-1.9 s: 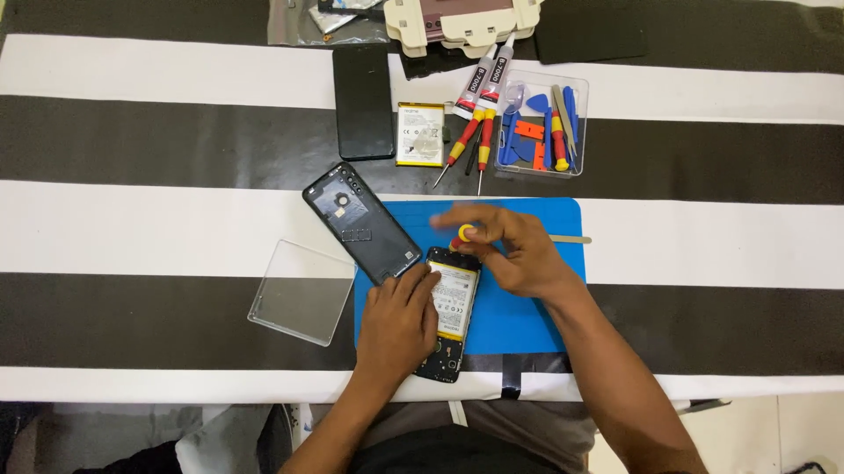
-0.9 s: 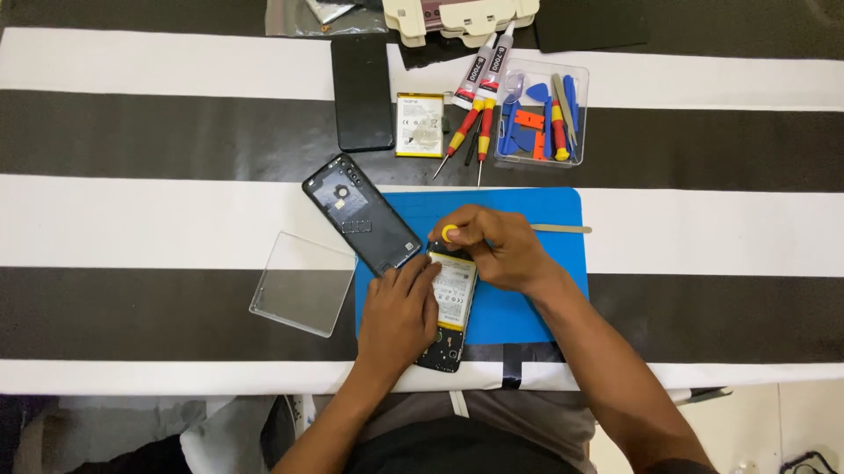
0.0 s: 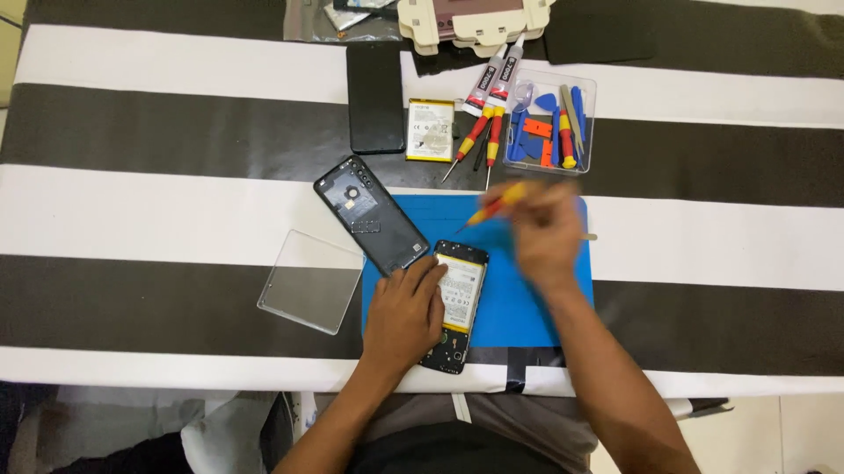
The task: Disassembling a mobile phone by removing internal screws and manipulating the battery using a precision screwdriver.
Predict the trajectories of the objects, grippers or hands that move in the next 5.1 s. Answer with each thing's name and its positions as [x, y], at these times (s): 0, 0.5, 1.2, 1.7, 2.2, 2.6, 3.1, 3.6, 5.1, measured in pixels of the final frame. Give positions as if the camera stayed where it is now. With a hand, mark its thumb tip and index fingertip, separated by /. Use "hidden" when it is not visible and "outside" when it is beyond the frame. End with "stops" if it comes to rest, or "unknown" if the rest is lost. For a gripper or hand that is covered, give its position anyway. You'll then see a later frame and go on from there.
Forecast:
red and yellow precision screwdriver: [491, 209] [498, 199] [352, 235] [346, 240] [347, 237] [378, 222] [508, 213] [500, 220] [497, 217]
clear plastic lid: [311, 282] [312, 282] [345, 287] [350, 284] [351, 283] [358, 279] [332, 286] stops
left hand: [433, 288]/[446, 267] [317, 313]/[264, 279] [371, 329]/[260, 279] [372, 327]/[264, 274] [372, 326]/[267, 272] [372, 326]/[274, 270] [340, 332]/[294, 300] [435, 295]/[449, 275] [437, 295]/[450, 274]
right hand: [511, 200]/[518, 214] [497, 207]/[519, 169] [349, 245]/[367, 212] [343, 250]/[358, 217] [343, 249]/[358, 214] [375, 233]/[397, 188] [505, 227]/[532, 187] [501, 235]/[527, 188] [500, 229]/[524, 182]

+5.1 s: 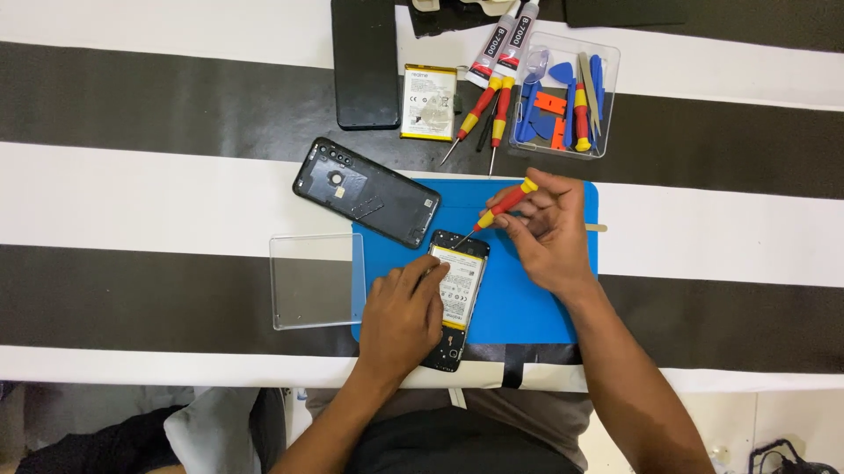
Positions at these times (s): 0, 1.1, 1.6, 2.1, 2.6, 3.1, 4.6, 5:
red and yellow precision screwdriver: [501, 207] [521, 199] [523, 200] [523, 201] [526, 203] [519, 209] [519, 212] [525, 208]
left hand: [432, 289]/[447, 267] [443, 228]/[457, 217] [451, 233]/[458, 225] [455, 236]/[458, 235] [450, 235]/[456, 232] [452, 238]/[451, 249] [449, 237]/[450, 251] [442, 232]/[453, 232]
right hand: [503, 219]/[533, 169] [521, 207]/[567, 161] [522, 206]/[570, 163] [522, 207]/[571, 163] [525, 212]/[579, 168] [517, 220]/[567, 173] [515, 225]/[567, 180] [524, 217]/[577, 175]

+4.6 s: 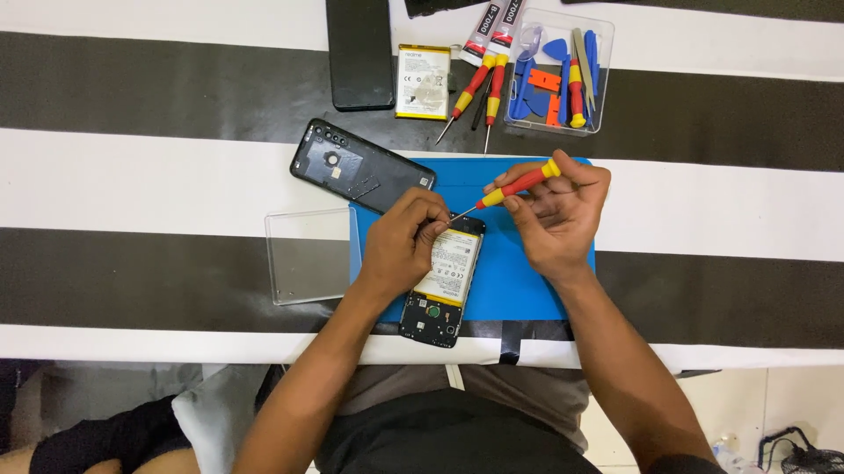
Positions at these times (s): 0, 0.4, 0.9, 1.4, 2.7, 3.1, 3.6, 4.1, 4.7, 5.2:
red and yellow precision screwdriver: [514, 187] [520, 182] [494, 189] [492, 189] [502, 177] stops
left hand: [445, 213]/[446, 227] [438, 207]/[449, 207] [423, 205]/[435, 203] [423, 206]/[437, 202] [418, 206]/[434, 202] stops
right hand: [510, 200]/[561, 153] [519, 192]/[570, 147] [490, 203]/[526, 156] [489, 202]/[523, 155] [499, 183]/[532, 138] [498, 183]/[529, 140] stops

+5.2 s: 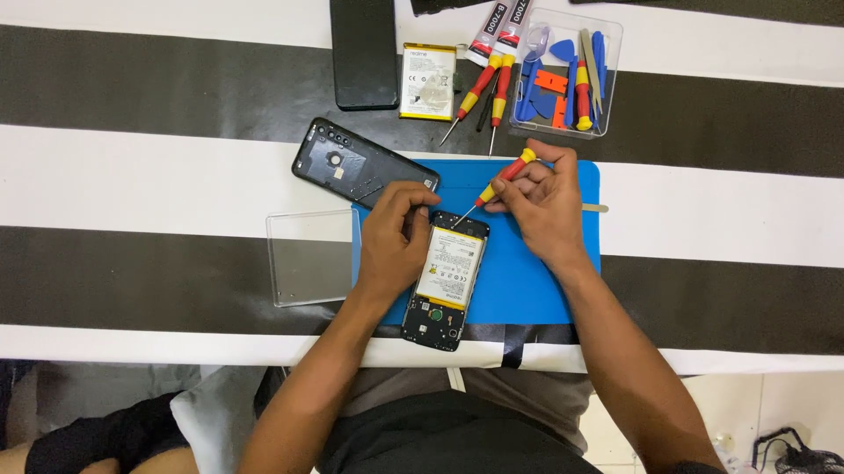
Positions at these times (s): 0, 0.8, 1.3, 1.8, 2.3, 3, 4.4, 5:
red and yellow precision screwdriver: [501, 179] [502, 179] [502, 181] [498, 193] [473, 225] [470, 221] [479, 218] [463, 225]
left hand: [419, 208]/[437, 204] [419, 207]/[437, 203] [420, 206]/[438, 205] [422, 207]/[438, 204] [423, 207]/[439, 205] [425, 206]/[441, 205] [469, 309]/[427, 255] [466, 308]/[433, 253]
right hand: [499, 185]/[528, 143] [498, 186]/[528, 143] [497, 187]/[532, 143] [489, 205]/[528, 160] [464, 236]/[469, 228] [470, 232]/[466, 223] [484, 221]/[486, 214] [472, 228]/[460, 234]

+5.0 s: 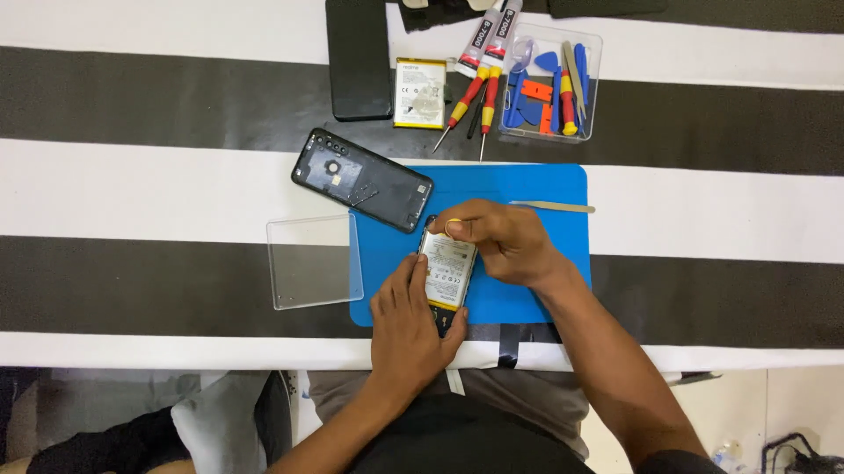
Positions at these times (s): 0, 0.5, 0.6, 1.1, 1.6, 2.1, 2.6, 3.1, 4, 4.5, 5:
red and yellow precision screwdriver: [452, 225] [450, 220] [451, 219] [456, 221] [460, 217] [466, 218] [509, 196] [472, 230] [394, 265] [545, 201] [565, 173]
left hand: [459, 308]/[425, 255] [458, 309]/[423, 256] [458, 309]/[423, 255] [459, 309]/[424, 256] [459, 310]/[424, 257] [459, 309]/[427, 258] [325, 300]/[325, 289] [294, 298]/[306, 282] [284, 300]/[278, 283] [418, 289]/[417, 263] [473, 211]/[478, 199]
right hand: [461, 228]/[449, 233] [454, 215]/[446, 229] [458, 214]/[448, 227] [454, 223]/[450, 227] [459, 212]/[462, 224] [466, 210]/[468, 228] [499, 205]/[519, 188] [470, 243]/[472, 225] [395, 287]/[410, 263] [574, 193]/[601, 176] [597, 168]/[629, 143]

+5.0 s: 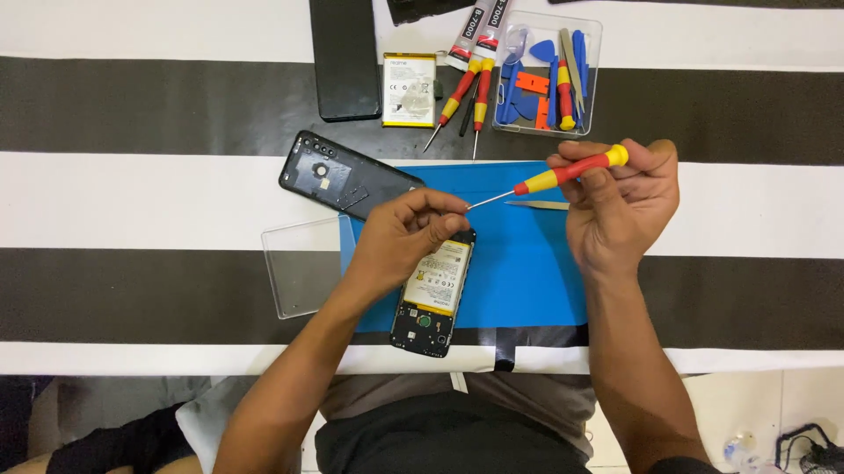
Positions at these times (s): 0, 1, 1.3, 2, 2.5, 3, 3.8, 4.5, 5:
red and yellow precision screwdriver: [558, 175] [544, 178] [528, 185] [536, 170] [526, 166] [526, 184] [528, 177] [527, 199] [529, 200]
left hand: [461, 218]/[467, 204] [454, 208]/[454, 203] [452, 209]/[455, 207] [457, 208]/[453, 211] [450, 203]/[459, 202] [448, 198]/[457, 187] [447, 195]/[457, 185] [437, 194]/[459, 182] [437, 198]/[459, 182]
right hand: [592, 170]/[626, 142] [568, 176]/[608, 149] [544, 186]/[586, 157] [528, 174]/[561, 147] [522, 176]/[554, 135] [518, 193]/[584, 165] [525, 187]/[589, 160] [528, 209]/[596, 190] [532, 209]/[602, 196]

